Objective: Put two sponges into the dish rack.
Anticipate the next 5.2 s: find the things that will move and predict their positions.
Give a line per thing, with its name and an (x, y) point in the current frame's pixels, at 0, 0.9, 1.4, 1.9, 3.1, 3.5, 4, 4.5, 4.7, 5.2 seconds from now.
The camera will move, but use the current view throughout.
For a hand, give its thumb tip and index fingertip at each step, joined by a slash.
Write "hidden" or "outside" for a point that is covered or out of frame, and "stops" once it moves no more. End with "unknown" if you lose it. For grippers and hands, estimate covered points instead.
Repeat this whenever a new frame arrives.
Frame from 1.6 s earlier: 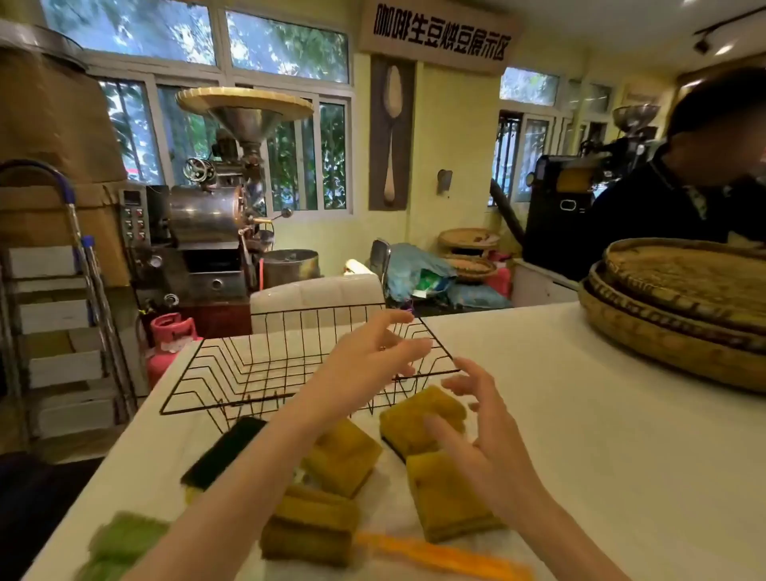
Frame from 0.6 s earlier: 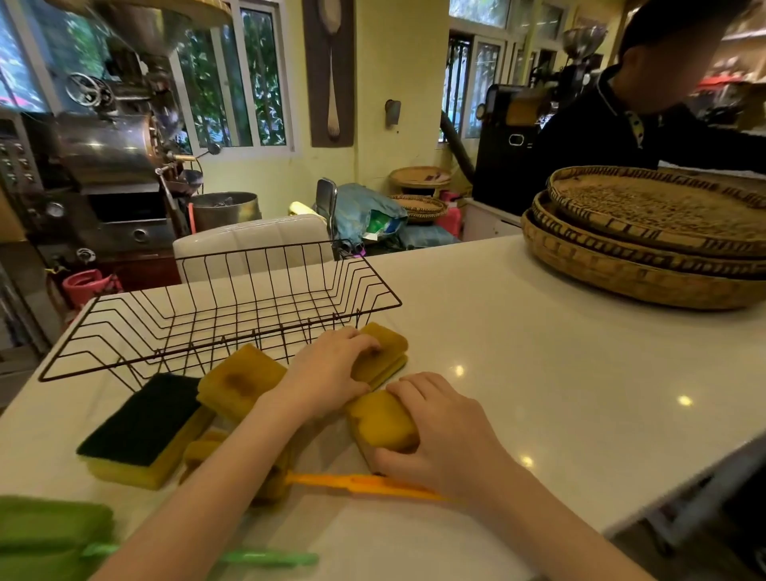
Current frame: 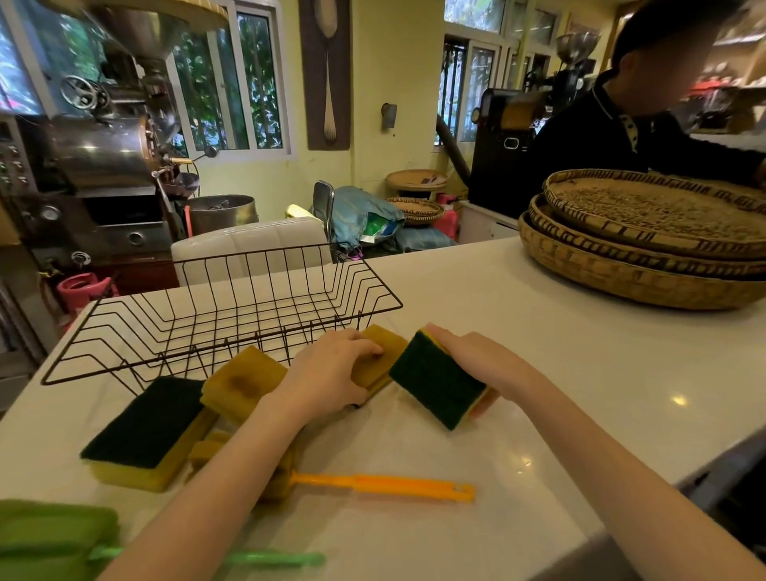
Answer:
yellow sponge with green scouring pad: (373, 359) (376, 367) (367, 375) (372, 381) (358, 326) (285, 269) (277, 298) stops
yellow sponge with green scouring pad: (440, 379) (454, 389) (443, 393) (444, 391) (422, 309) (347, 241) (317, 261) (319, 284) (315, 291) (317, 291)
left hand: (376, 388)/(387, 339) (359, 361)/(370, 323) (338, 374)/(355, 328) (368, 366)/(380, 344) (378, 342)/(386, 297) (299, 278)/(305, 242) (287, 309)/(291, 280) (288, 311)/(290, 280) (290, 311)/(291, 281) (295, 310)/(295, 282)
right hand: (429, 323)/(437, 365) (466, 354)/(467, 364) (458, 344)/(454, 355) (420, 391)/(418, 352) (420, 338)/(403, 290) (351, 271)/(344, 227) (322, 285)/(312, 249) (320, 304)/(308, 274) (315, 311)/(304, 282) (316, 309)/(303, 283)

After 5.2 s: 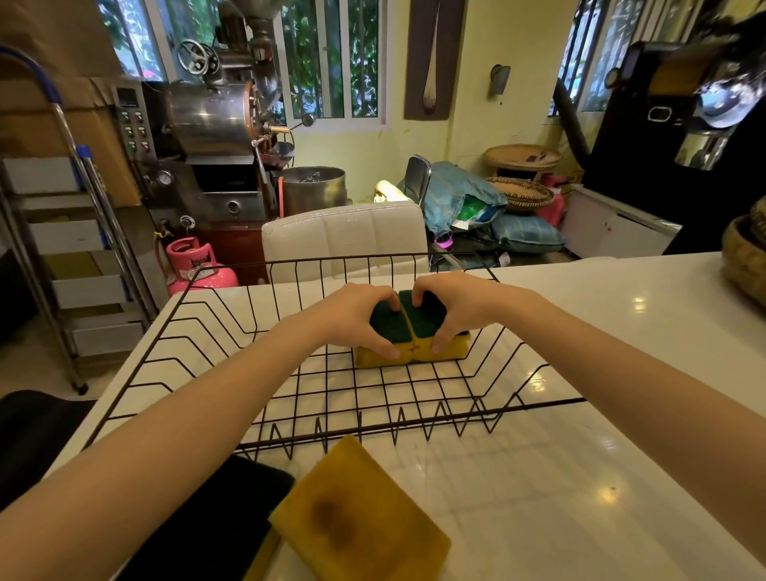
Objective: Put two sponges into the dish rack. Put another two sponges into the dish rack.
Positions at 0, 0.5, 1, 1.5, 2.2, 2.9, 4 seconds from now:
yellow sponge with green scouring pad: (385, 332) (386, 333) (372, 348) stops
yellow sponge with dark green scouring pad: (213, 527) (213, 527) (213, 527) (213, 527) (240, 515) (245, 515) (226, 429)
stained yellow sponge with green pad: (360, 515) (360, 515) (360, 515) (360, 515) (347, 521) (387, 526) (405, 510)
left hand: (402, 349)/(402, 305) (402, 353)/(402, 308) (382, 348)/(385, 279) outside/(309, 391) outside/(276, 493) outside/(273, 495) outside/(205, 423)
right hand: (429, 349)/(412, 306) (428, 351)/(411, 306) (389, 341)/(372, 261) (281, 549)/(294, 366) outside/(327, 460) (389, 492)/(377, 453) (423, 517)/(402, 483)

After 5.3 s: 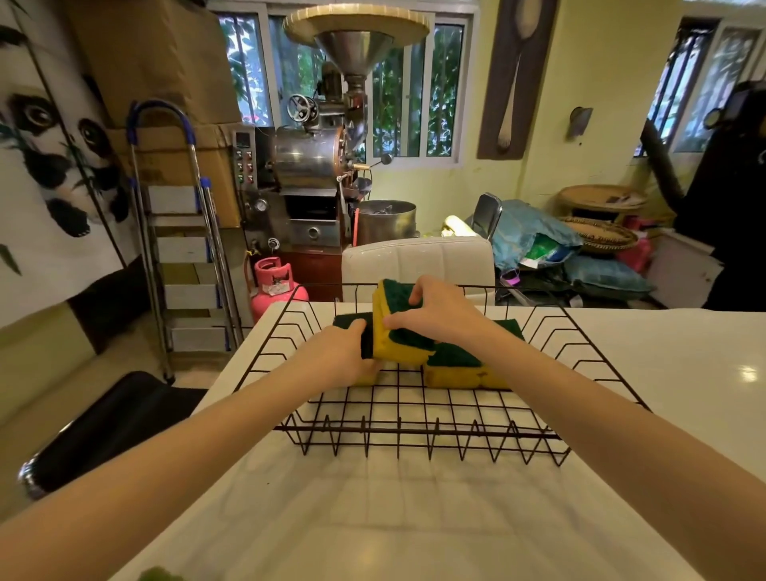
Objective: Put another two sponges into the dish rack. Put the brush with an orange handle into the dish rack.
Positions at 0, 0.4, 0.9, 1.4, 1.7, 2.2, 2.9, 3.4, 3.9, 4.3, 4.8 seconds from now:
yellow sponge with dark green scouring pad: (357, 347) (350, 350) (353, 349) (349, 353) (351, 352) (350, 354) (342, 355) stops
stained yellow sponge with green pad: (403, 323) (397, 332) (401, 339) (400, 343) (400, 346) (397, 354) stops
sponge brush with orange handle: outside outside outside outside outside outside outside outside outside outside (478, 424)
left hand: (384, 361)/(369, 323) (371, 358)/(351, 346) (376, 356)/(351, 341) (354, 361)/(350, 344) (352, 357)/(348, 341) (341, 356)/(345, 340) (402, 380)/(403, 333) outside/(505, 464) outside outside (427, 506)/(447, 393)
right hand: (379, 318)/(403, 298) (372, 327)/(397, 316) (375, 335)/(398, 330) (371, 338)/(394, 326) (371, 338)/(396, 329) (366, 342)/(389, 345) (418, 341)/(411, 292) (478, 572)/(470, 397) outside outside (585, 524)/(537, 464)

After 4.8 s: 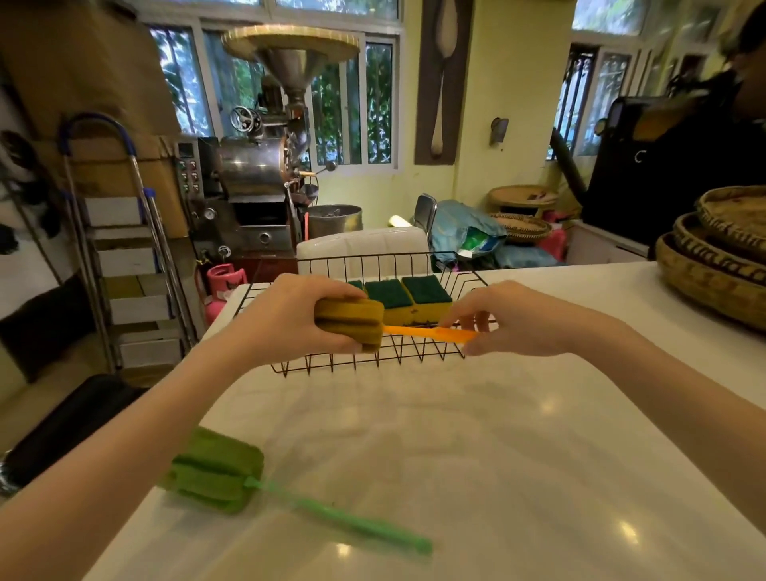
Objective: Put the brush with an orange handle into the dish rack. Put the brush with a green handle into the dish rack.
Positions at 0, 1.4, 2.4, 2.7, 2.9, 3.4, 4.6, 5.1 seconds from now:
sponge brush with orange handle: (405, 331) (357, 339) (364, 334) stops
sponge brush with green handle: (287, 496) (287, 496) (287, 496) (287, 496) (279, 493) (303, 386) (399, 218) (398, 258)
left hand: (365, 344)/(374, 288) (324, 341)/(323, 314) (241, 467)/(250, 355) (232, 526)/(239, 409) (230, 510)/(238, 425) (259, 404)/(248, 340) (356, 230)/(322, 185) (350, 296)/(360, 291)
right hand: (454, 348)/(431, 327) (390, 324)/(384, 329) (263, 469)/(247, 373) (285, 540)/(262, 442) (298, 523)/(280, 477) (336, 396)/(321, 387) (395, 255)/(387, 246) (392, 274)/(386, 279)

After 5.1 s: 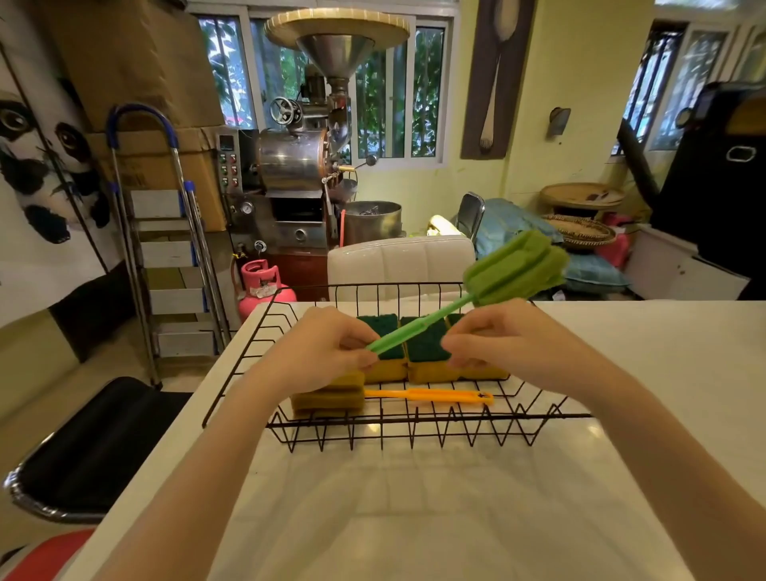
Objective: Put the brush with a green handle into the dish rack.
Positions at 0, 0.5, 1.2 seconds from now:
sponge brush with green handle: (449, 310) (433, 383) (435, 414)
left hand: (380, 357)/(394, 348) (358, 400)/(373, 399) (414, 376)/(406, 418)
right hand: (440, 338)/(432, 343) (496, 389)/(480, 354) (500, 411)/(491, 392)

